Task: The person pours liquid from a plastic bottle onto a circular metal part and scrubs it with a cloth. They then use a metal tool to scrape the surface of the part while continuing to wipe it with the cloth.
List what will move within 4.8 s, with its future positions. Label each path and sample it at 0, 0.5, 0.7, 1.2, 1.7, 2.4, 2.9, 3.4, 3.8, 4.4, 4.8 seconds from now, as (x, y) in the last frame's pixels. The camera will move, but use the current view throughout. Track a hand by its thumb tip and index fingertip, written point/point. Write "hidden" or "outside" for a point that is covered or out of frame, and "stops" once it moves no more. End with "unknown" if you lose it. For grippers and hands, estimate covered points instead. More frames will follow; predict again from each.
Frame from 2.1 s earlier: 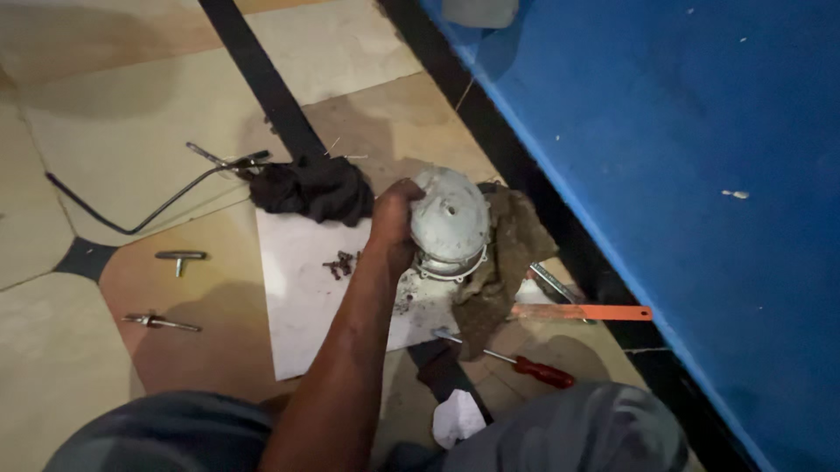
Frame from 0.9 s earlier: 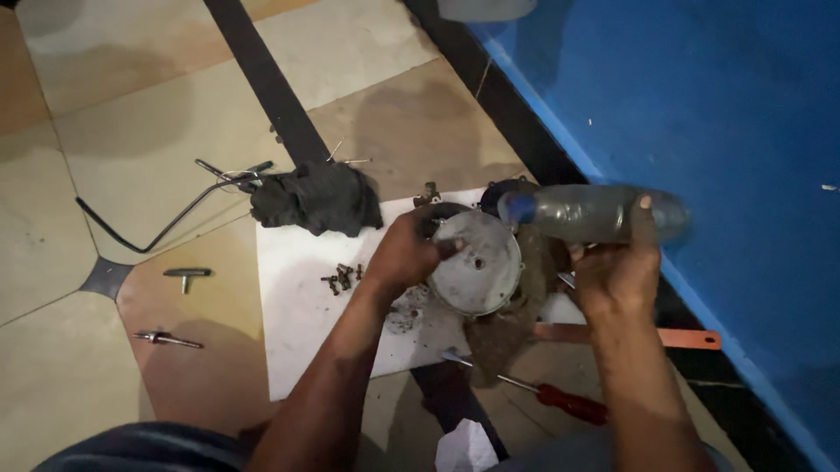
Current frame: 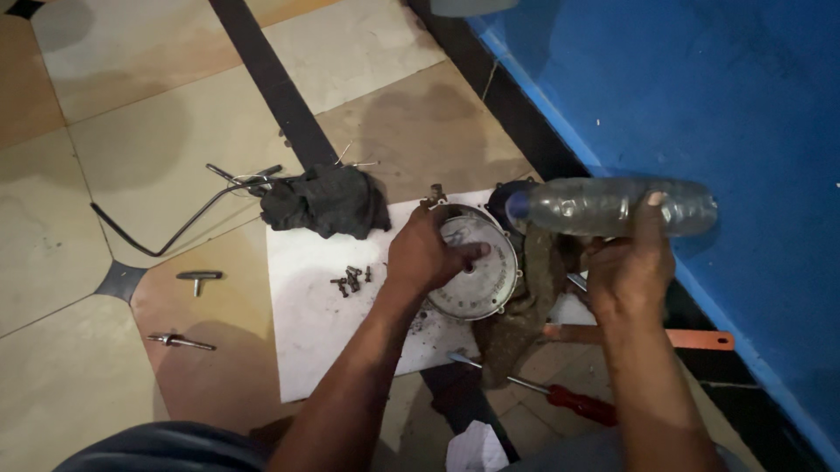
round silver metal cover: (470, 265) (471, 266) (470, 264) (470, 269) (465, 268) (469, 267) (467, 271) (470, 262) (472, 245) stops
clear plastic bottle with blue cap: (613, 208) (593, 206) (597, 205) (592, 205) (618, 205) (621, 205) (628, 204) (617, 206) (622, 204) (627, 210) (642, 221)
left hand: (473, 247)/(453, 215) (473, 232)/(457, 209) (462, 219)/(451, 208) (480, 228)/(450, 217) (473, 224)/(448, 213) (473, 224)/(452, 213) (474, 219)/(451, 212) (445, 204)/(444, 208) (438, 216)/(432, 195) (493, 302)/(480, 263) (450, 309)/(450, 272)
right hand: (657, 198)/(634, 187) (636, 199)/(622, 186) (636, 199)/(627, 187) (631, 198)/(619, 181) (657, 198)/(645, 185) (654, 199)/(650, 188) (663, 199)/(659, 187) (658, 198)/(650, 187) (671, 199)/(648, 187) (678, 206)/(648, 195) (689, 214)/(673, 198)

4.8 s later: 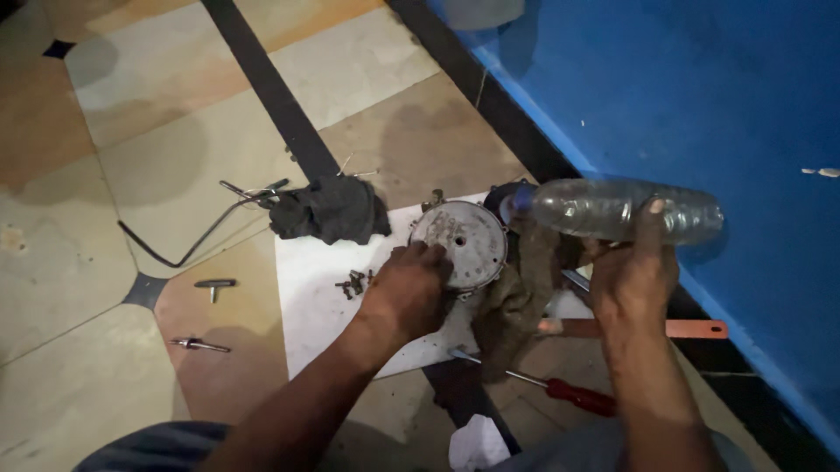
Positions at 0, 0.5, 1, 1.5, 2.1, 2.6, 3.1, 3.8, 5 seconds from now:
clear plastic bottle with blue cap: (619, 212) (621, 208) (603, 203) (590, 201) (622, 201) (604, 201) (621, 204) (619, 204) (612, 200)
left hand: (443, 304)/(444, 269) (473, 308)/(482, 242) (480, 299)/(481, 241) (475, 304)/(484, 230) (481, 292)/(492, 244) (481, 298)/(500, 257) (475, 303)/(512, 264) (482, 297)/(487, 240) (469, 301)/(469, 241)
right hand: (659, 203)/(650, 189) (656, 199)/(651, 185) (632, 196)/(630, 183) (621, 193)/(608, 185) (654, 194)/(652, 182) (633, 191)/(627, 183) (650, 197)/(649, 186) (649, 195)/(645, 184) (632, 194)/(645, 185)

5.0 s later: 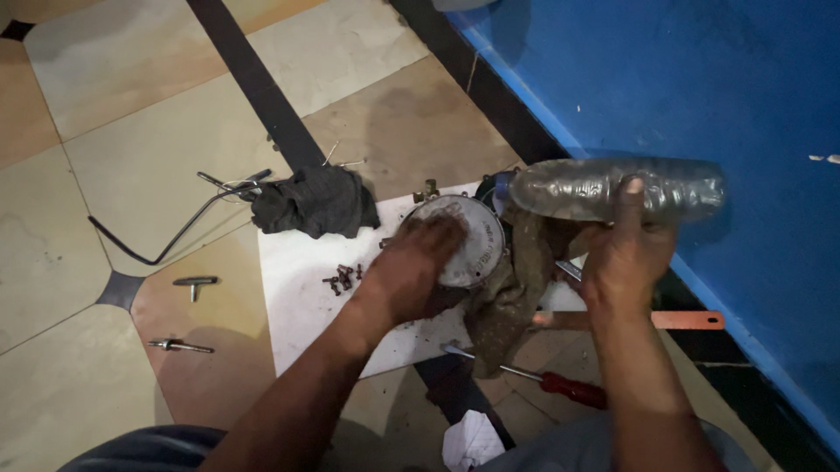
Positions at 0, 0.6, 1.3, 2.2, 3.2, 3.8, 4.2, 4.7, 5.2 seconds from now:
clear plastic bottle with blue cap: (610, 190) (611, 187) (622, 185) (620, 186) (596, 190) (623, 192) (629, 189) (632, 194) (648, 193)
left hand: (463, 296)/(461, 234) (461, 298)/(462, 232) (467, 301)/(466, 204) (468, 301)/(481, 212) (422, 290)/(416, 237) (446, 306)/(451, 267) (445, 298)/(455, 262) (448, 312)/(471, 299) (480, 298)/(491, 269)
right hand: (631, 184)/(644, 174) (638, 182)/(648, 168) (647, 183)/(667, 170) (643, 184)/(671, 170) (619, 185)/(627, 171) (649, 182)/(659, 166) (652, 182)/(667, 167) (648, 185)/(665, 168) (658, 183)/(690, 168)

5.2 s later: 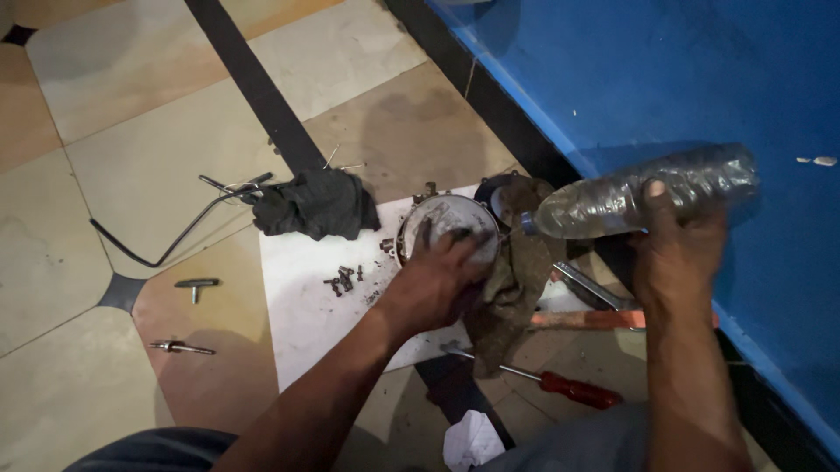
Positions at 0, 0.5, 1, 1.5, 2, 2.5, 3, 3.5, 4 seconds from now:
round silver metal cover: (450, 240) (450, 238) (451, 234) (447, 251) (480, 253) (476, 229) (461, 214) (445, 188) (458, 239)
clear plastic bottle with blue cap: (642, 194) (645, 194) (661, 185) (660, 180) (661, 176) (680, 176) (661, 178) (642, 180) (670, 177)
left hand: (479, 297)/(489, 269) (480, 297)/(495, 260) (472, 289)/(445, 190) (457, 275)/(444, 181) (443, 206)/(452, 212) (431, 195)/(445, 199) (420, 181)/(429, 184) (401, 160)/(405, 162) (442, 190)/(444, 197)
right hand: (651, 184)/(682, 170) (651, 185)/(678, 172) (667, 182)/(717, 161) (673, 175)/(701, 160) (681, 172)/(699, 159) (698, 170)/(715, 159) (680, 174)/(706, 160) (658, 176)/(684, 161) (690, 175)/(716, 155)

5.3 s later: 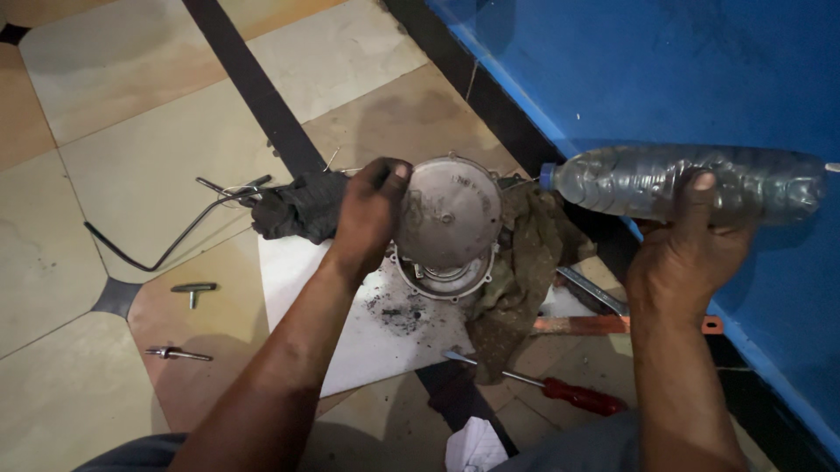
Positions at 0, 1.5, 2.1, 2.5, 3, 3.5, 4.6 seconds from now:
round silver metal cover: (446, 214) (441, 172) (425, 175) (443, 178) (445, 182) (416, 183) (470, 207)
clear plastic bottle with blue cap: (685, 184) (603, 197) (765, 327) hidden hidden hidden hidden
olive-brown cloth: (522, 270) (522, 270) (522, 270) (522, 270) (522, 270) (522, 267) (508, 197)
left hand: (404, 168)/(414, 174) (370, 165)/(395, 159) (357, 162)/(372, 155) (373, 164)/(393, 159) (372, 171)/(396, 165) (347, 187)/(372, 165) (420, 190)/(437, 196)
right hand: (699, 179)/(717, 170) (636, 188)/(634, 181) (763, 319)/(735, 303) (766, 367)/(738, 355) (651, 345)/(651, 343) (545, 274)/(548, 263) (480, 250)/(488, 227)

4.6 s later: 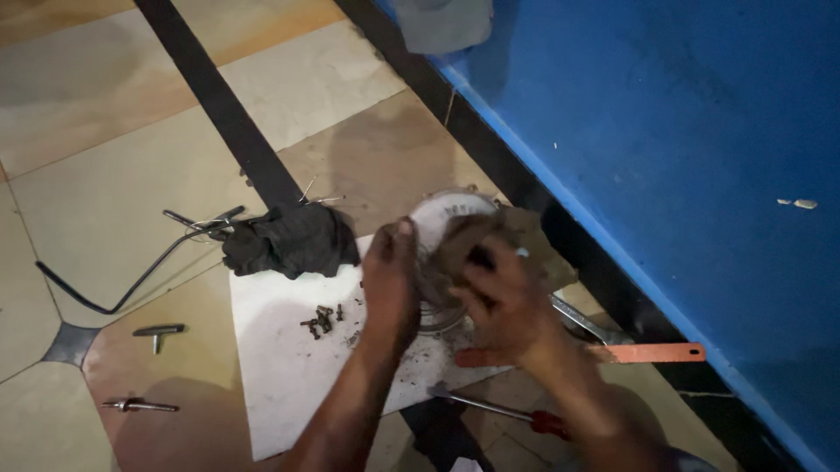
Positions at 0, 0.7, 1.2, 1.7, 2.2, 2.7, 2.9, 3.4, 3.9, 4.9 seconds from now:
round silver metal cover: (453, 243) (467, 272) (480, 268) (500, 280) (501, 293) (464, 264) (470, 270) (464, 263) (462, 247) (471, 270)
olive-brown cloth: (492, 256) (487, 256) (561, 259) (559, 252) (515, 266) (498, 263) (504, 283) (551, 272) (566, 261) (513, 233)
left hand: (401, 227)/(419, 230) (438, 233)/(442, 238) (434, 229)/(439, 238) (476, 263)/(473, 247) (495, 288)/(486, 273) (444, 240)/(433, 238) (456, 254)/(448, 245) (436, 235)/(430, 236) (404, 213)/(415, 220) (408, 264)/(474, 240)
right hand: (463, 286)/(471, 262) (473, 268)/(480, 253) (589, 218)/(573, 210) (585, 208)/(570, 201) (527, 236)/(516, 243) (519, 243)/(506, 219) (524, 246)/(507, 233) (575, 227)/(547, 231) (581, 213)/(561, 204) (542, 217)/(533, 206)

